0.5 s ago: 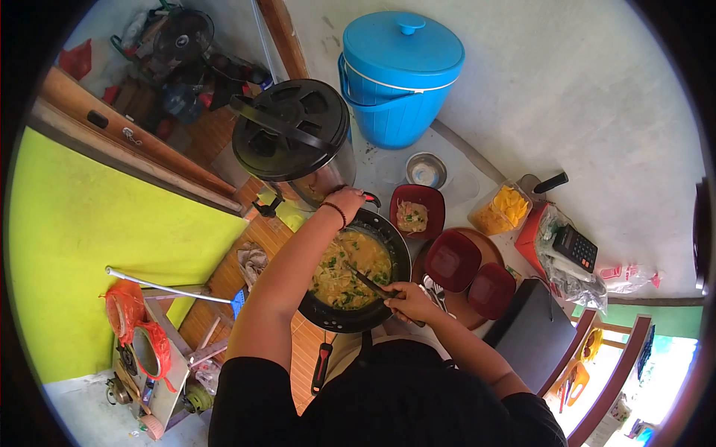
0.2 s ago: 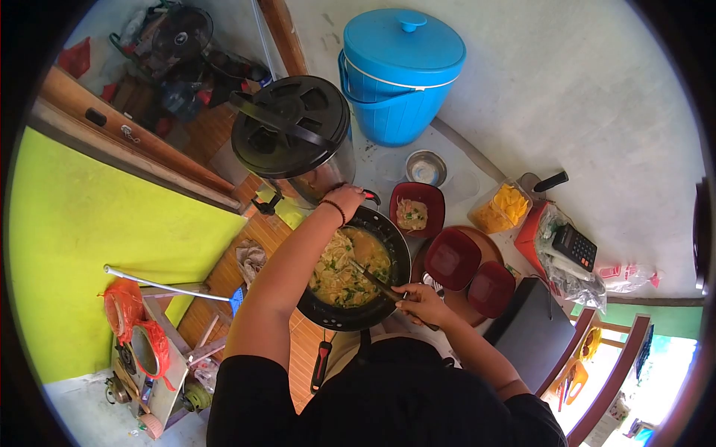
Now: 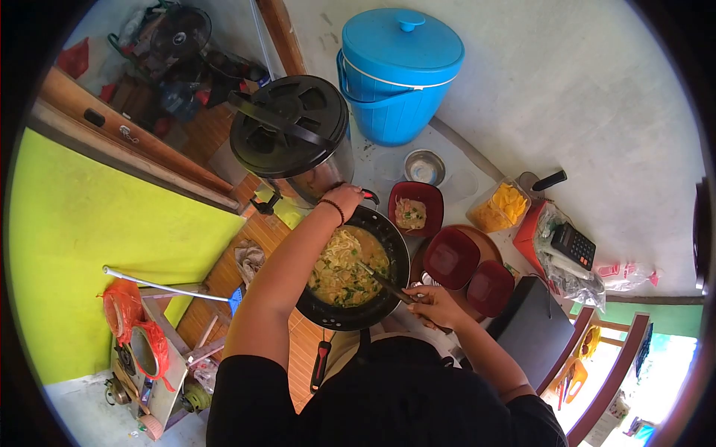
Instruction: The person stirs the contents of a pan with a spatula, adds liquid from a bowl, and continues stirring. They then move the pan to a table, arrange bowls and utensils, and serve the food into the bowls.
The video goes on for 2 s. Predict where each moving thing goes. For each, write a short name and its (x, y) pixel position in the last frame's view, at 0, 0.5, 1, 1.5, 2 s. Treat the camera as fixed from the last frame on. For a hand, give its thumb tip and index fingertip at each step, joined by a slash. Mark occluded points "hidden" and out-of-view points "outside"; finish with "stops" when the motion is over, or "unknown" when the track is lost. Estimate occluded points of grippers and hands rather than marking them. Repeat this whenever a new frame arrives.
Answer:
metal spatula with dark handle: (394, 289) (415, 291) (445, 257) (451, 240) (414, 273)
right hand: (411, 307)/(404, 294) (436, 311)/(427, 299) (470, 289)/(464, 272) (463, 279)/(465, 256) (430, 303)/(428, 278)

